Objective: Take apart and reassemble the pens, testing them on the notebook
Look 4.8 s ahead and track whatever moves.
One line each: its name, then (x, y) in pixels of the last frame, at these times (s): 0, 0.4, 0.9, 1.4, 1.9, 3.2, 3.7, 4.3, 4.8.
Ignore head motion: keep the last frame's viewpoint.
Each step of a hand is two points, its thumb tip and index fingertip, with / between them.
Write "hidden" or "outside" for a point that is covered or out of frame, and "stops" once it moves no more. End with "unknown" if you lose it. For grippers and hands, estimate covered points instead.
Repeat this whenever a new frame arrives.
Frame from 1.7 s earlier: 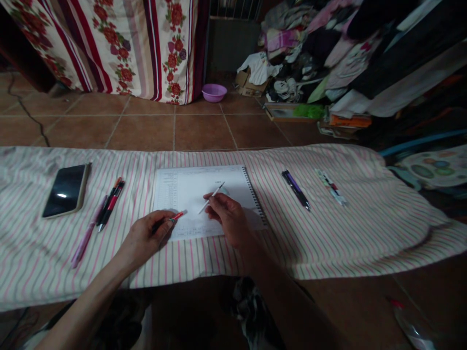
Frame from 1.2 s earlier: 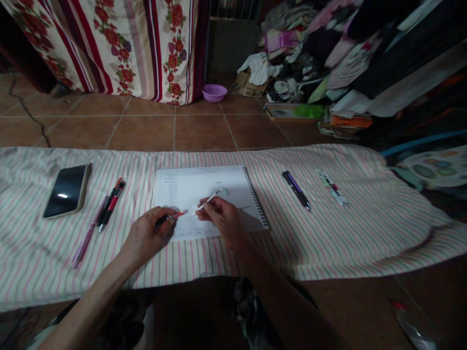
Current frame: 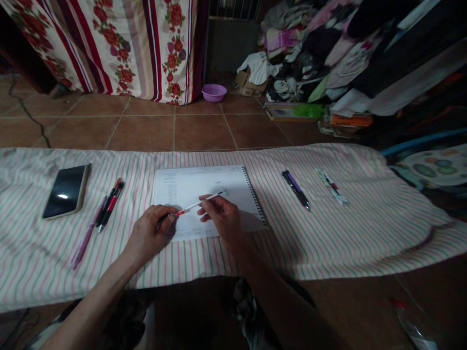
red and dark blue pen barrel: (169, 216) (169, 216) (170, 217) (172, 217) (175, 217) (178, 216) stops
white ink refill: (204, 201) (203, 201) (202, 202) (195, 206) (193, 206) (194, 203) stops
left hand: (173, 216)/(178, 213) (174, 215)/(178, 213) (174, 216)/(179, 213) (177, 216)/(181, 214) (184, 216)/(187, 214) stops
right hand: (203, 200)/(200, 200) (202, 200)/(199, 201) (199, 203)/(196, 204) (195, 206)/(191, 206) (190, 209)/(187, 207) (229, 192)/(228, 189) (224, 194)/(225, 189) (225, 181)/(221, 179) (219, 184)/(217, 183)

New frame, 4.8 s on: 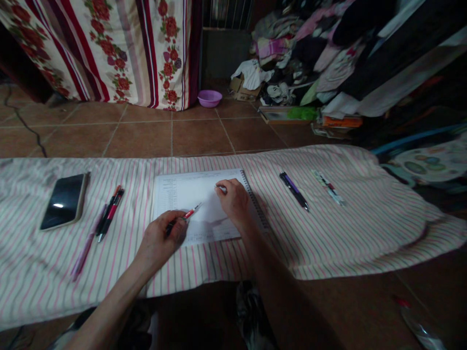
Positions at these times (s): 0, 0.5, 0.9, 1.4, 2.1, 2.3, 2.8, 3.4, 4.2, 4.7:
small pen spring: (217, 187) (216, 186) (216, 183) (204, 196) (203, 201) (202, 202) (201, 204) (198, 209) (198, 212) (198, 208)
right hand: (218, 188)/(216, 187) (218, 186)/(216, 188) (218, 185)/(215, 185) (208, 196)/(205, 197) (207, 200)/(203, 201) (207, 200)/(203, 202) (205, 202)/(201, 204) (203, 207)/(199, 209) (202, 210)/(196, 201) (219, 192)/(214, 188)

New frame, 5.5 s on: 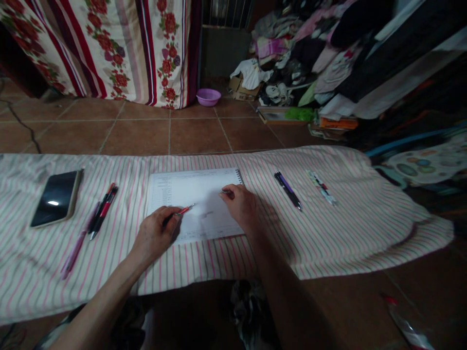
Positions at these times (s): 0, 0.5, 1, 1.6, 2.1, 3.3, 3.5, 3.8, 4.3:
silver pen tip cone: (222, 193) (212, 189) (205, 190) (197, 198) (196, 199) (193, 204) stops
right hand: (221, 194)/(222, 192) (214, 188)/(212, 189) (206, 191)/(206, 188) (200, 197)/(200, 195) (199, 198)/(199, 196) (193, 205)/(193, 200) (193, 205)/(193, 201) (193, 205)/(194, 202) (194, 206)/(195, 205)

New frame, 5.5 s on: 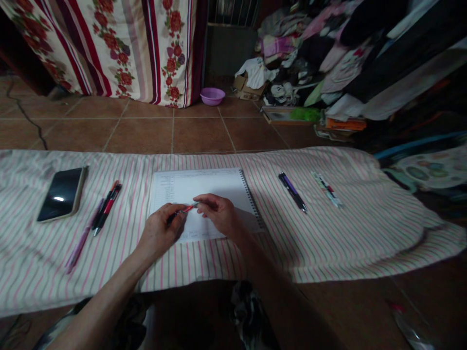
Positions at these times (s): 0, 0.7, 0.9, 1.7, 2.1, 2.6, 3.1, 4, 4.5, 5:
right hand: (199, 205)/(193, 201) (198, 204)/(196, 198) (198, 204)/(195, 203) (198, 204)/(196, 204) (197, 204)/(198, 212) (196, 207)/(193, 206) (196, 207)/(198, 219) (196, 207)/(198, 219) (196, 210)/(194, 207) (195, 209)/(193, 204)

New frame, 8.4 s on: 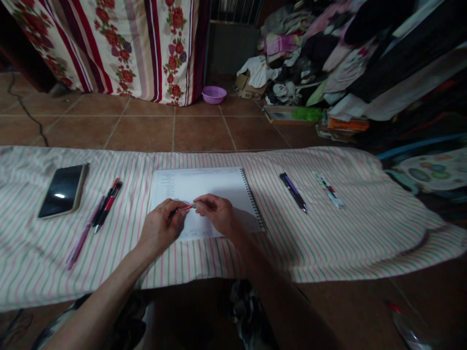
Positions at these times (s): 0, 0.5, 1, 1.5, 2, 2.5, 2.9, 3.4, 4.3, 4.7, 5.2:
red and dark blue pen barrel: (178, 211) (178, 211) (179, 211) (179, 211) (179, 210) (179, 211) (179, 211) (180, 211) (193, 205) (201, 212) (200, 207)
silver pen tip cone: (195, 205) (195, 205) (195, 206) (195, 205) (195, 205) (195, 205) (195, 205) (195, 205) hidden hidden (204, 179)
left hand: (184, 210)/(187, 209) (185, 210)/(188, 209) (184, 210)/(188, 209) (185, 210)/(188, 208) (185, 210)/(188, 208) (185, 210)/(188, 208) (185, 210)/(188, 208) (186, 210)/(189, 207) (191, 214)/(194, 204) (195, 235)/(202, 213) (197, 235)/(202, 214)
right hand: (196, 205)/(193, 204) (197, 203)/(193, 205) (197, 204)/(193, 205) (196, 203)/(195, 205) (196, 204)/(195, 205) (197, 204)/(194, 205) (196, 203)/(195, 206) (196, 203)/(195, 206) (210, 187)/(208, 190) (211, 187)/(210, 185) (205, 196)/(198, 188)

